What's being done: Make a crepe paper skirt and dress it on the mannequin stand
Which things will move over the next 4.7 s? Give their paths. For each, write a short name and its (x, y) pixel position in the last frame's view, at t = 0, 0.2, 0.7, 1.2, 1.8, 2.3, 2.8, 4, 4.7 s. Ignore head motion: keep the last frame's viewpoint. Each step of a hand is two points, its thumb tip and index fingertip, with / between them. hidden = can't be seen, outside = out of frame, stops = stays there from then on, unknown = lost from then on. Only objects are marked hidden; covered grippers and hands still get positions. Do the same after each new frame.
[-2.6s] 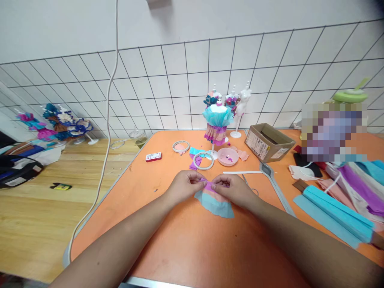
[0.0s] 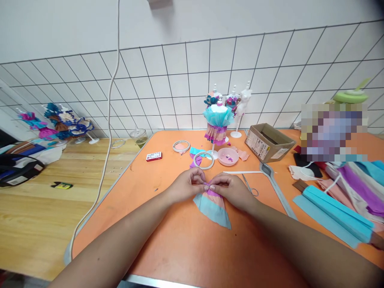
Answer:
purple, peach and turquoise crepe paper skirt: (213, 204) (214, 206) (216, 187) (212, 187) (214, 200) (212, 205) (212, 200) stops
left hand: (212, 190)/(204, 182) (208, 191)/(208, 178) (207, 179)/(205, 167) (203, 178)/(205, 172) (212, 185)/(210, 185) (213, 191)/(209, 192) (210, 188)/(207, 187) (208, 184)/(207, 185) (210, 185)/(210, 185)
right hand: (211, 186)/(208, 188) (210, 187)/(210, 189) (220, 171)/(220, 172) (221, 173)/(220, 175) (213, 183)/(215, 184) (210, 188)/(210, 187) (210, 185)/(211, 184) (211, 185)/(210, 178) (211, 185)/(211, 184)

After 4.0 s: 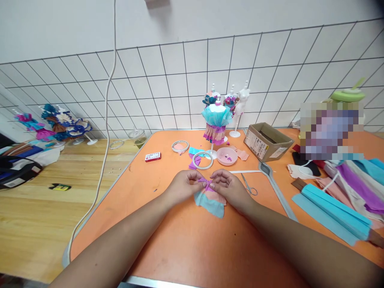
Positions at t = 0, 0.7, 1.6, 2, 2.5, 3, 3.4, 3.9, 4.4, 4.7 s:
purple, peach and turquoise crepe paper skirt: (211, 198) (211, 200) (211, 199) (215, 188) (213, 183) (213, 184) (212, 200) (211, 199) (205, 194) (206, 196)
left hand: (206, 184)/(206, 185) (209, 185)/(209, 185) (210, 184)/(210, 183) (210, 184)/(209, 172) (204, 181)/(202, 162) (199, 171)/(196, 161) (212, 187)/(209, 186) (209, 184)/(208, 184) (205, 179)/(204, 180) (205, 181)/(205, 181)
right hand: (210, 185)/(209, 178) (210, 185)/(210, 184) (211, 183)/(211, 181) (216, 174)/(216, 174) (219, 172)/(219, 171) (217, 174)/(217, 175) (209, 185)/(211, 185) (215, 180)/(210, 181) (212, 183)/(212, 183) (210, 185)/(208, 175)

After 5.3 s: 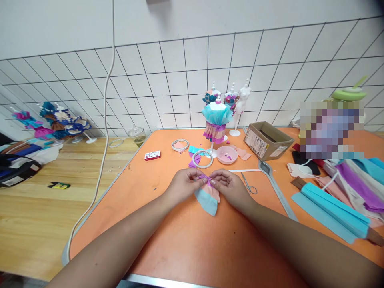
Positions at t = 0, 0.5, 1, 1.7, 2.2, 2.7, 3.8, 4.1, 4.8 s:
right hand: (211, 181)/(211, 178) (210, 181)/(211, 180) (210, 182)/(210, 182) (211, 182)/(211, 181) (211, 181)/(213, 179) (212, 179)/(215, 170) (212, 182)/(211, 182) stops

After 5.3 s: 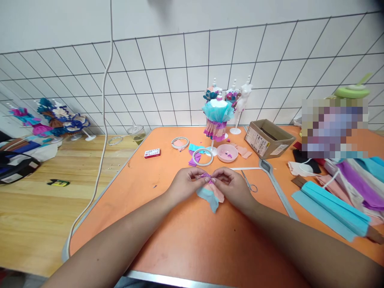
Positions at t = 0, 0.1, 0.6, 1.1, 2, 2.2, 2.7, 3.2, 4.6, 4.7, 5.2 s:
purple, peach and turquoise crepe paper skirt: (211, 193) (211, 193) (210, 194) (210, 197) (213, 176) (210, 198) (204, 196) (203, 190) (209, 204) (210, 205) (211, 201)
left hand: (211, 179)/(209, 179) (210, 179)/(209, 180) (211, 179)/(209, 179) (211, 182)/(211, 179) (202, 176)/(198, 153) (212, 193)/(210, 162) (214, 186)/(211, 187) (208, 180)/(206, 178) (209, 193)/(207, 194) (208, 191)/(207, 194) (209, 186)/(207, 189)
right hand: (212, 179)/(212, 178) (211, 180)/(212, 178) (212, 179)/(212, 174) (209, 181)/(211, 181) (221, 170)/(218, 171) (212, 182)/(214, 182) (210, 182)/(211, 181) (211, 180)/(210, 179) (207, 191)/(210, 189) (208, 192)/(210, 189) (208, 186)/(210, 186)

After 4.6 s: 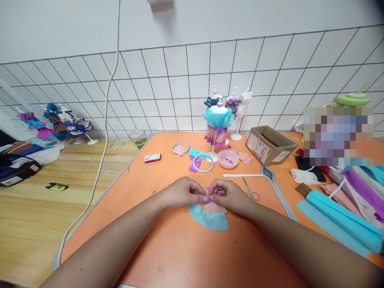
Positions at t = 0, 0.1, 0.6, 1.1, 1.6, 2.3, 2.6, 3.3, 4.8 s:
purple, peach and turquoise crepe paper skirt: (210, 213) (210, 214) (212, 209) (212, 204) (212, 201) (216, 204) (217, 204) (217, 204) (211, 204)
left hand: (209, 200)/(207, 201) (209, 199)/(207, 202) (210, 194)/(208, 197) (210, 190)/(207, 193) (208, 189)/(208, 192) (212, 190)/(211, 194) stops
right hand: (208, 199)/(211, 196) (208, 199)/(211, 196) (209, 193)/(211, 193) (211, 189)/(211, 190) stops

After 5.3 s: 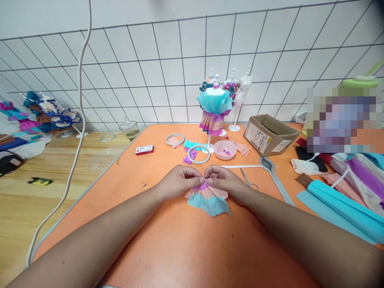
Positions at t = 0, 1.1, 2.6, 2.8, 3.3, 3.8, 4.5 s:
purple, peach and turquoise crepe paper skirt: (208, 198) (197, 168) (209, 192) (208, 190) (206, 192) stops
left hand: (207, 181)/(206, 187) (189, 157)/(190, 161) (201, 180)/(202, 183) (202, 177)/(204, 181) (204, 179)/(207, 181) (205, 176)/(204, 176) (202, 179)/(202, 183)
right hand: (206, 182)/(206, 179) (221, 176)/(215, 176) (205, 178)/(206, 180) (206, 175)/(208, 177) (207, 177)/(209, 178) (207, 175)/(210, 177) (206, 181)/(206, 182)

